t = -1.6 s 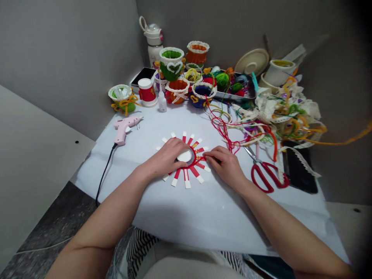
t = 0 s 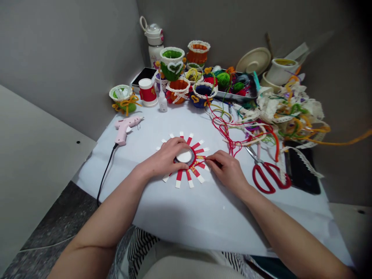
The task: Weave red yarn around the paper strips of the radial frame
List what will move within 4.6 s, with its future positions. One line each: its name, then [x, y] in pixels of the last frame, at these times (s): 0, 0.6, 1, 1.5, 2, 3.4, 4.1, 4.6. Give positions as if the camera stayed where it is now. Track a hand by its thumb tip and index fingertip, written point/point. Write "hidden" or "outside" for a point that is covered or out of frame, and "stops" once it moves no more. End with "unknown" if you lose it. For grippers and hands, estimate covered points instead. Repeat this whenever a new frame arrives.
red yarn: [228, 141] [231, 147] [231, 146] [229, 142] [230, 144] [228, 142] [229, 145] [230, 151]
left hand: [188, 166]/[192, 151] [180, 161]/[196, 156] [180, 161]/[195, 156] [185, 164]/[195, 156] [181, 159]/[195, 156] stops
right hand: [207, 160]/[205, 162] [215, 189]/[206, 186] [217, 181]/[209, 180] [207, 158]/[207, 161] [214, 172]/[208, 172] [211, 161]/[207, 162] [218, 179]/[207, 177] [219, 186]/[209, 183]

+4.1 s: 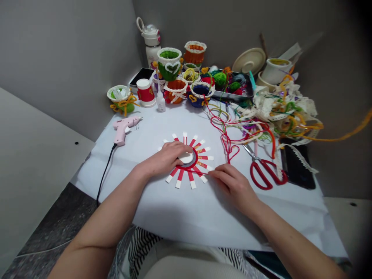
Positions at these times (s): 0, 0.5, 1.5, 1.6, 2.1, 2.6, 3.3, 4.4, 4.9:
red yarn: [227, 143] [228, 149] [227, 145] [228, 147] [229, 153] [228, 141] [229, 147] [228, 141] [229, 142]
left hand: [180, 159]/[194, 155] [181, 159]/[193, 155] [182, 160]/[194, 154] [181, 160]/[194, 156] [183, 160]/[192, 155] [186, 163]/[194, 157] [182, 162]/[196, 159] [186, 165]/[197, 158] [183, 161]/[197, 156]
right hand: [216, 176]/[206, 175] [218, 183]/[208, 181] [214, 167]/[207, 167] [216, 174]/[208, 174] [219, 182]/[211, 180] [209, 157]/[205, 158] [221, 178]/[212, 176] [208, 156]/[203, 158] [216, 166]/[209, 166]

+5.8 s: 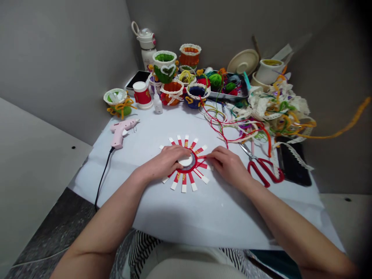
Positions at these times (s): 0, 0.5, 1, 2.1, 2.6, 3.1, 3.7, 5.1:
red yarn: [225, 139] [225, 139] [227, 146] [225, 140] [226, 142] [228, 149] [226, 140] [228, 150]
left hand: [180, 162]/[193, 159] [189, 167]/[193, 155] [180, 164]/[195, 161] [191, 169]/[192, 156] [186, 168]/[199, 165] [181, 165]/[197, 165] [180, 165]/[196, 165] [182, 168]/[197, 165]
right hand: [210, 159]/[206, 161] [207, 156]/[202, 157] [220, 181]/[211, 181] [206, 153]/[202, 155] [216, 168]/[209, 168] [219, 192]/[209, 190] [211, 157]/[206, 159] [224, 188]/[214, 185]

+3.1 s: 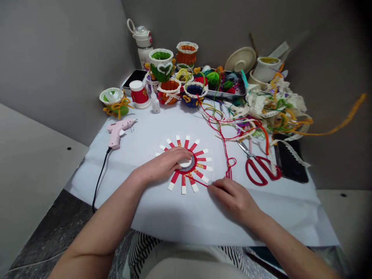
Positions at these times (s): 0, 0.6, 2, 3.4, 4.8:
red yarn: [225, 147] [223, 138] [226, 148] stops
right hand: [217, 190]/[207, 188] [209, 155]/[204, 158] [222, 186]/[212, 184] [221, 190]/[211, 189] [223, 180]/[214, 179]

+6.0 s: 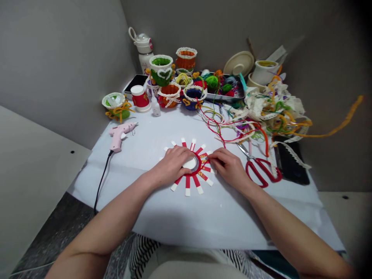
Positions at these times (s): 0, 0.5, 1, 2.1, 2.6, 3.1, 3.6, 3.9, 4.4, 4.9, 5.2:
red and white radial paper cup frame: [189, 164] [189, 153] [188, 157] [189, 157] [190, 158] stops
red yarn: [223, 140] [225, 143] [226, 148] [223, 140] [226, 148] [223, 140] [223, 140] [224, 143] [227, 149] [224, 141] [223, 140]
left hand: [191, 169]/[196, 159] [184, 154]/[195, 149] [181, 157]/[195, 157] [192, 163]/[197, 152] [186, 160]/[199, 155] [187, 160]/[198, 156] [193, 164]/[198, 153] [187, 161]/[200, 158] [188, 162]/[198, 159] [187, 163]/[196, 162] [194, 169]/[198, 156]
right hand: [212, 158]/[207, 160] [219, 173]/[212, 173] [217, 186]/[207, 184] [214, 157]/[208, 157] [216, 190]/[209, 188] [214, 161]/[210, 163] [214, 158]/[208, 158] [222, 173]/[215, 173] [224, 189]/[214, 188] [217, 160]/[211, 162] [215, 157]/[209, 158]

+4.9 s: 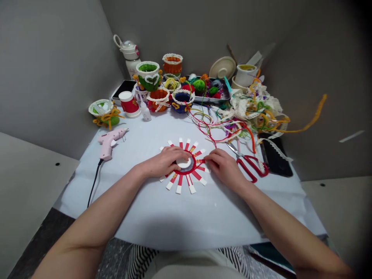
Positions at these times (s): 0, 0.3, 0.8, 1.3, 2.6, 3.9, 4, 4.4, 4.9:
red yarn: [214, 142] [213, 141] [215, 144] [217, 150] [215, 145] [213, 141] [214, 143] [217, 152] [214, 145]
left hand: [180, 166]/[189, 164] [188, 171]/[191, 158] [180, 166]/[192, 163] [181, 167]/[191, 163] [179, 167]/[193, 162] [183, 169]/[193, 161] [181, 168]/[194, 163] stops
right hand: [209, 161]/[204, 163] [207, 158]/[202, 160] [216, 174]/[207, 175] [218, 188]/[209, 188] [218, 179]/[210, 179] [208, 162]/[202, 161] [211, 168]/[205, 168] [217, 193]/[210, 194] [213, 168]/[208, 170]

